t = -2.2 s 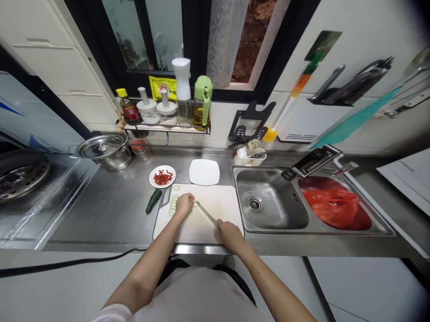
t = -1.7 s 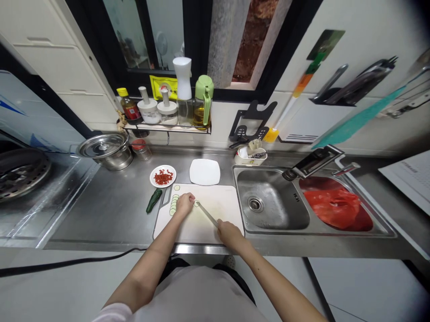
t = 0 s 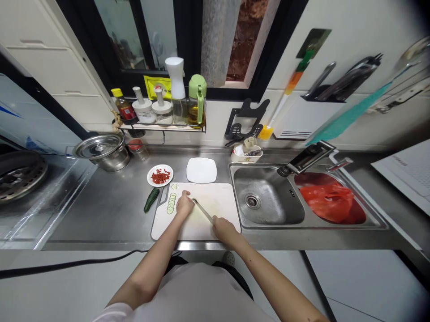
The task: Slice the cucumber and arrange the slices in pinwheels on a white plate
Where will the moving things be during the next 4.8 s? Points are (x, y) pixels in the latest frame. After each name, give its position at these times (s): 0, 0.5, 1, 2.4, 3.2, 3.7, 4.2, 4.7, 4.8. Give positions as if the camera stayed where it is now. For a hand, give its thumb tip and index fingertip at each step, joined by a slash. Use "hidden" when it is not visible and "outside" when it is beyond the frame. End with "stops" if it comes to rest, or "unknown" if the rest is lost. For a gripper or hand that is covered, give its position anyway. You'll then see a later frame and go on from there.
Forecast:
thin cucumber slice: (192, 200) (192, 199) (193, 200) (193, 201) (194, 202) (184, 208) (169, 210) stops
left hand: (190, 203)/(190, 194) (190, 201)/(189, 194) (190, 202)/(192, 199) (191, 202)/(192, 199) (190, 201)/(192, 198) (183, 207)/(181, 206) (168, 211)/(167, 210) stops

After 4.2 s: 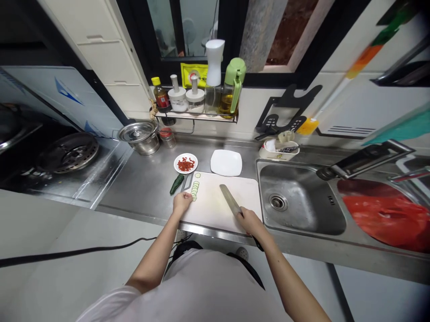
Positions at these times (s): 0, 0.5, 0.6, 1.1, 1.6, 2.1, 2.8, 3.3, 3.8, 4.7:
kitchen knife with black handle: (233, 205) (236, 205) (236, 205) (250, 202) (248, 206) (246, 205) (233, 209) stops
thin cucumber slice: (198, 175) (198, 175) (198, 175) (198, 175) (198, 175) (205, 178) (216, 193) stops
left hand: (191, 198)/(190, 197) (189, 199)/(189, 198) (190, 198)/(189, 197) (196, 180)/(195, 176) (198, 176)/(197, 174) (202, 179)/(203, 177) (212, 189)/(213, 187) stops
right hand: (239, 212)/(238, 215) (242, 212)/(241, 215) (242, 212)/(241, 215) (253, 209)/(252, 212) (253, 213)/(252, 215) (251, 214)/(250, 216) (241, 219)/(241, 221) (239, 217)/(239, 218) stops

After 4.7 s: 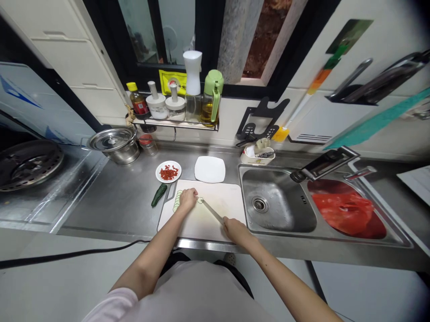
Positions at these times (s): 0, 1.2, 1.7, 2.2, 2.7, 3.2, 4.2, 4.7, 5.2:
thin cucumber slice: (200, 200) (201, 200) (201, 200) (201, 200) (200, 201) (200, 201) (187, 204) (176, 213) (176, 212)
left hand: (196, 197)/(197, 195) (198, 198)/(197, 196) (199, 200)/(199, 198) (198, 200)/(199, 197) (197, 199)/(200, 197) (197, 198)/(200, 197) (185, 203)/(185, 202) (173, 211)/(173, 210) (172, 211)/(172, 210)

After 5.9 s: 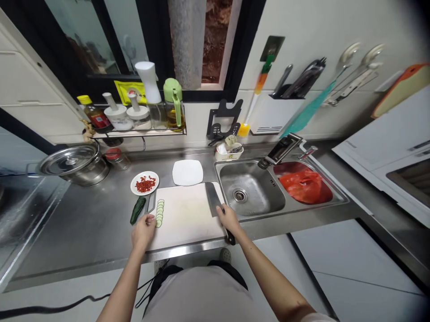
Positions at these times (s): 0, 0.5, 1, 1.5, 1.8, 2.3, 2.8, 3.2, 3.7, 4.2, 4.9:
square white plate: (187, 173) (187, 173) (187, 173) (187, 173) (187, 173) (189, 173) (188, 181) (188, 204) (188, 210) stops
left hand: (154, 220)/(153, 217) (155, 218)/(155, 216) (166, 213)/(166, 211) (175, 187)/(171, 183) (174, 181)/(172, 178) (175, 183)/(176, 180) (171, 196)/(171, 191) (169, 220)/(169, 215) (170, 225)/(170, 220) (170, 227)/(172, 220) (157, 225)/(156, 226)
right hand: (217, 207)/(218, 211) (221, 205)/(224, 206) (221, 206)/(224, 206) (210, 180)/(212, 179) (206, 175)/(206, 175) (206, 176)/(204, 175) (208, 186)/(206, 183) (207, 208)/(207, 205) (207, 215)/(207, 209) stops

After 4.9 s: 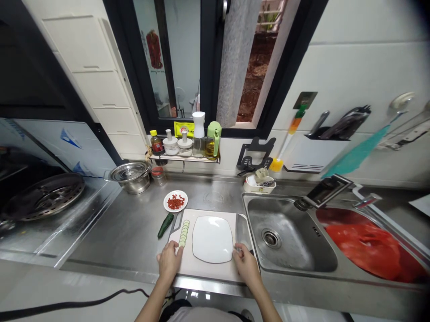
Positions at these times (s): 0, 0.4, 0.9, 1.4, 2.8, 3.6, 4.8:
thin cucumber slice: (181, 246) (182, 245) (202, 227) (207, 219) (208, 217) (212, 222) (211, 222)
left hand: (180, 246)/(178, 248) (179, 246)/(180, 247) (202, 225)/(199, 222) (201, 219)/(197, 227) (209, 219)/(208, 220) (211, 221)/(211, 223) (210, 221)/(212, 216)
right hand: (235, 251)/(233, 246) (232, 250)/(229, 246) (218, 228)/(216, 225) (209, 218)/(207, 220) (210, 220)/(210, 222) (214, 222)/(213, 225) (214, 223)/(215, 223)

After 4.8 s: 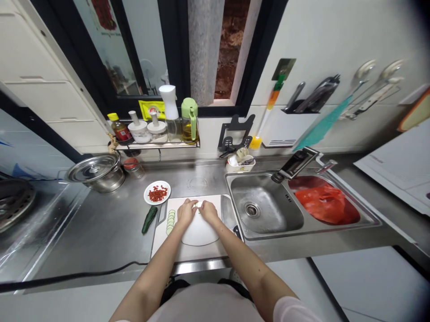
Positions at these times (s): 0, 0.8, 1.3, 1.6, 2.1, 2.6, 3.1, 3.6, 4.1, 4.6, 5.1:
thin cucumber slice: (169, 232) (169, 232) (169, 232) (169, 232) (169, 232) (169, 232) (169, 232) (169, 232) (169, 232) (168, 230) (188, 212)
left hand: (196, 206)/(198, 201) (196, 206)/(198, 201) (195, 207)/(197, 201) (195, 207)/(198, 201) (195, 207)/(196, 199) (179, 218)/(179, 213) (163, 231)/(164, 227) (163, 233)/(161, 232) (168, 233)/(164, 234) (168, 233)/(168, 233) (187, 211)/(184, 210)
right hand: (201, 207)/(201, 207) (201, 209)/(200, 208) (201, 211)/(199, 209) (200, 211)/(199, 210) (201, 209)/(200, 208) (201, 213)/(198, 210) (201, 214)/(199, 211) (212, 206)/(209, 201) (220, 225)/(216, 221) (213, 231)/(208, 227) (196, 212)/(194, 205)

